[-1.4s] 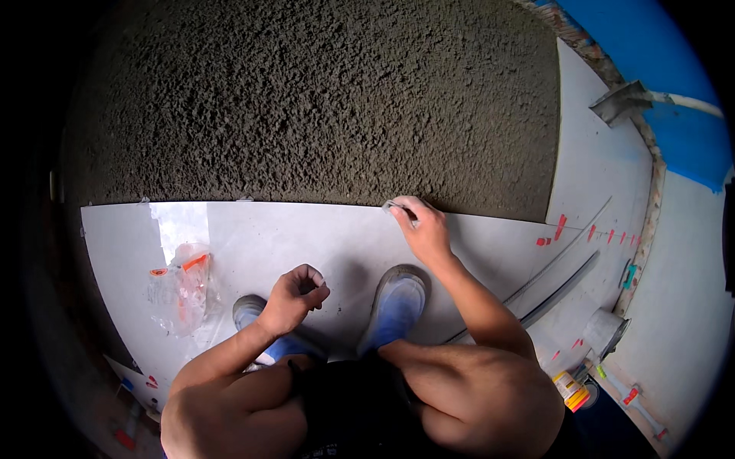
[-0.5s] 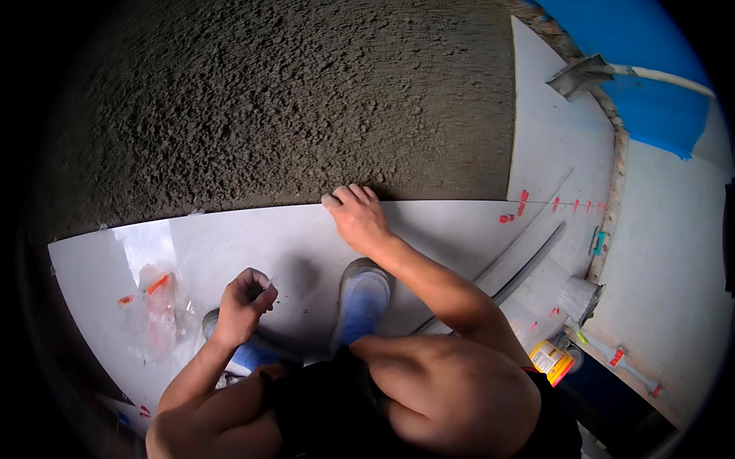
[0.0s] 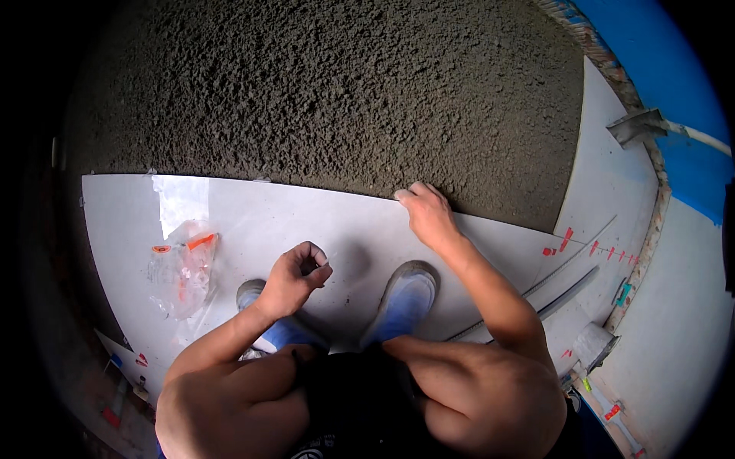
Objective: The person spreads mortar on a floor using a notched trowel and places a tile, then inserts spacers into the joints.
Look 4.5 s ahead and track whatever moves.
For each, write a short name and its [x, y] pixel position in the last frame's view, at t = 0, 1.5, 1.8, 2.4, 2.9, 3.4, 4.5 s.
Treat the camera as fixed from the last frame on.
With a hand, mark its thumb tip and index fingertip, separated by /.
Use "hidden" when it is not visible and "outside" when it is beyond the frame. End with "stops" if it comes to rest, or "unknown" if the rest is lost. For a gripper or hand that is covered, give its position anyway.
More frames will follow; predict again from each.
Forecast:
clear plastic tile leveling clip: hidden [520, 222] [507, 218] [511, 226] [519, 221] [528, 215] [536, 225]
left hand: [329, 270]/[323, 269] [334, 291]/[334, 278] [335, 287]/[336, 275] [354, 303]/[351, 290] [347, 299]/[345, 292] [317, 298]/[316, 286] [322, 289]/[323, 276]
right hand: [412, 204]/[401, 197] [518, 227]/[521, 225] [508, 224]/[506, 220] [515, 232]/[515, 224] [518, 232]/[517, 225] [526, 221]/[524, 216] [537, 230]/[537, 230]

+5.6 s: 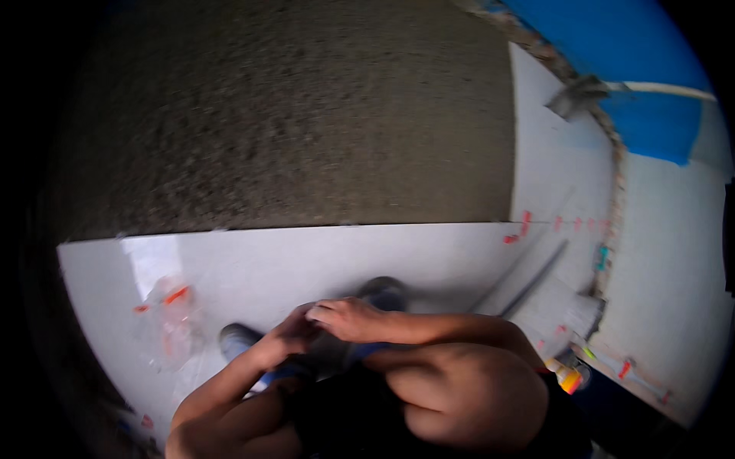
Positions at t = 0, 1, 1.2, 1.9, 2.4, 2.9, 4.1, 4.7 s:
clear plastic tile leveling clip: [351, 225] [351, 225] [351, 225] [351, 225] [351, 225] [349, 225] [296, 222] [299, 219]
clear plastic tile leveling clip: hidden [443, 221] [432, 220] [425, 221] [413, 222] [429, 223] stops
left hand: [311, 345]/[327, 306] [305, 345]/[313, 322] [309, 340]/[315, 318] [307, 336]/[312, 313] [250, 288]/[252, 273] [230, 241]/[235, 229] [164, 235]/[168, 227] [189, 232]/[195, 223]
right hand: [331, 320]/[320, 311] [447, 225]/[448, 225] [440, 226]/[438, 223] [436, 226]/[430, 224] [410, 234]/[410, 219] [359, 229]/[358, 224] [304, 230]/[303, 228] [309, 226]/[308, 225]

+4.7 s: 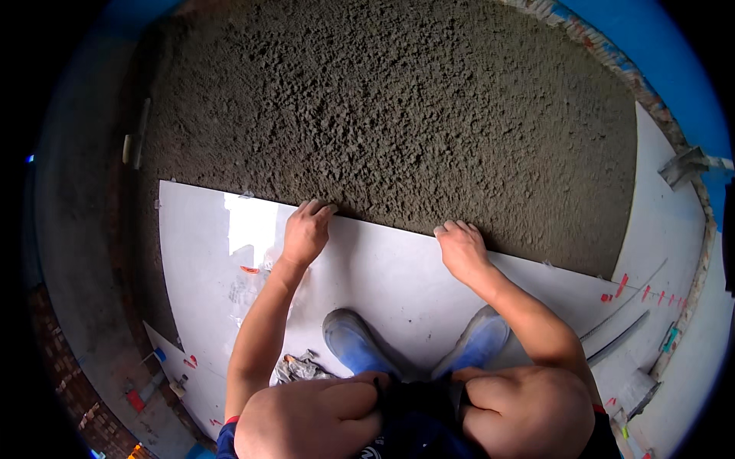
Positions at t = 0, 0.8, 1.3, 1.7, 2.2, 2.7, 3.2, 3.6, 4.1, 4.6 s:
clear plastic tile leveling clip: [248, 194] [248, 194] [248, 194] [248, 194] [240, 194] [233, 194] stops
left hand: [325, 215]/[333, 208] [322, 216]/[327, 212] [316, 219]/[328, 211] [310, 224]/[322, 213] [246, 208]/[253, 192] [239, 198]/[240, 199] [224, 197]/[227, 197] [223, 197]/[229, 193] [320, 227]/[324, 212] [312, 206]/[318, 199]
right hand: [445, 239]/[443, 239] [473, 324]/[474, 320] [478, 325]/[478, 322] [480, 337]/[480, 331] [483, 329]/[485, 320] [488, 324]/[492, 317] [487, 324]/[491, 318] [490, 314]/[490, 313] stops

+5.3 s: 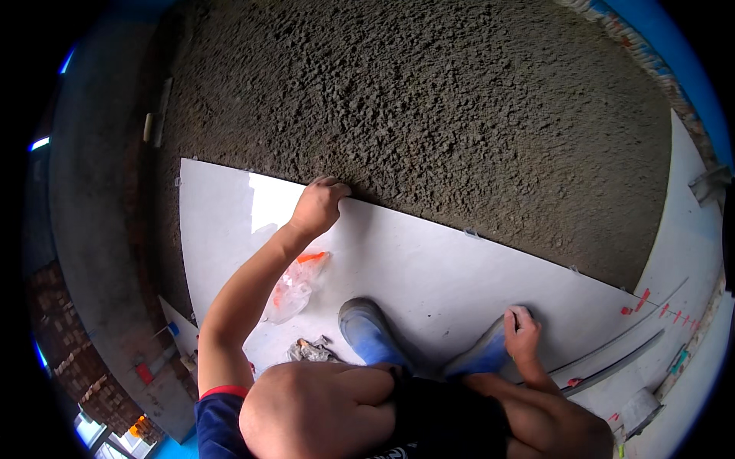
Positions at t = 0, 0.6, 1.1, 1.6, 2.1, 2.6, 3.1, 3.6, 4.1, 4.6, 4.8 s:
clear plastic tile leveling clip: [345, 195] hidden hidden hidden [480, 232] stops
left hand: [335, 197]/[346, 193] [335, 200]/[347, 197] [318, 201]/[330, 195] [330, 194]/[332, 192] [257, 262]/[260, 257] [290, 287]/[285, 269] [274, 291]/[274, 284] [252, 290]/[256, 289] [310, 217]/[327, 215] [581, 261]/[583, 256] [597, 280]/[599, 274]
right hand: [509, 312]/[510, 310] [511, 312]/[513, 310] [498, 311]/[501, 307] [503, 309]/[504, 308] [510, 310]/[509, 311] [515, 306]/[513, 309] [517, 310]/[523, 304] [516, 312]/[521, 305] [504, 286]/[509, 264] [577, 265]/[584, 250] [621, 274]/[618, 266]

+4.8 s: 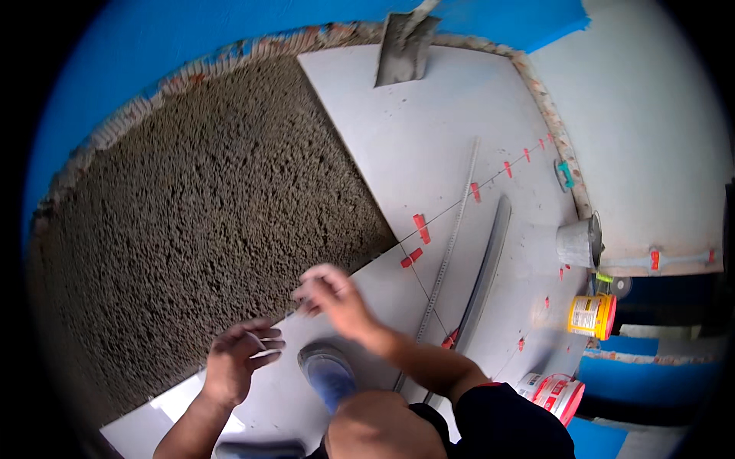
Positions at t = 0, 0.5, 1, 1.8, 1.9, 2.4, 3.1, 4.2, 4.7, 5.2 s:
clear plastic tile leveling clip: hidden [419, 205] [400, 190] [420, 192] [420, 191] [397, 207] [393, 208] [396, 208] [398, 206] [388, 212]
clear plastic tile leveling clip: [256, 341] [315, 370] [320, 367] [326, 367] [325, 368] [331, 368] [325, 370] [305, 364] [289, 352] [332, 346]
left hand: [255, 340]/[266, 325] [314, 375]/[319, 371] [315, 360]/[306, 362] [312, 361]/[307, 363] [313, 363]/[306, 365] [319, 364]/[313, 366] [312, 367]/[306, 369] [289, 361]/[285, 362] [280, 354]/[269, 357] [322, 343]/[322, 344]
right hand: [312, 283]/[306, 278] [421, 203]/[420, 199] [414, 187]/[420, 184] [415, 192]/[418, 190] [418, 190]/[421, 191] [399, 206]/[400, 202] [395, 205]/[398, 203] [397, 211]/[393, 204] [402, 212]/[396, 202] [338, 357]/[323, 339]

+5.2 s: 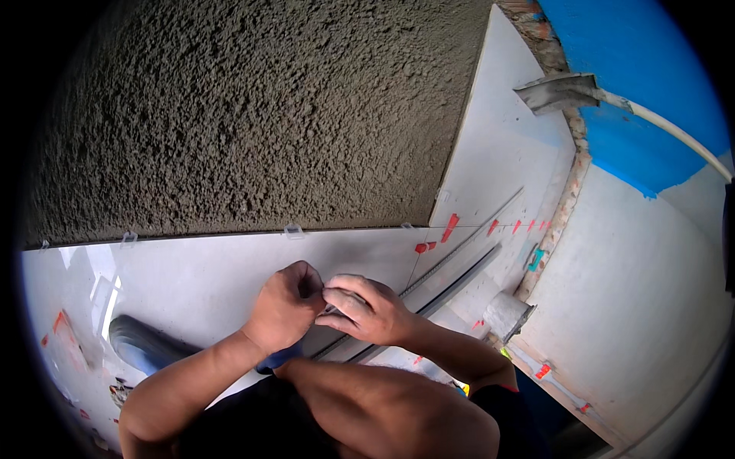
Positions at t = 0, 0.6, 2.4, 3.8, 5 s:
clear plastic tile leveling clip: [441, 195] [441, 195] [441, 195] [441, 195] [426, 202]
clear plastic tile leveling clip: [325, 301] [496, 107] [476, 33] [451, 24] [486, 28]
left hand: [320, 294]/[315, 293] [311, 321]/[301, 328] [393, 174]/[383, 183] [445, 13]/[444, 8] [426, 207]/[411, 203]
right hand: [327, 318]/[331, 295] [502, 99]/[499, 104] [475, 124]/[485, 120] stops

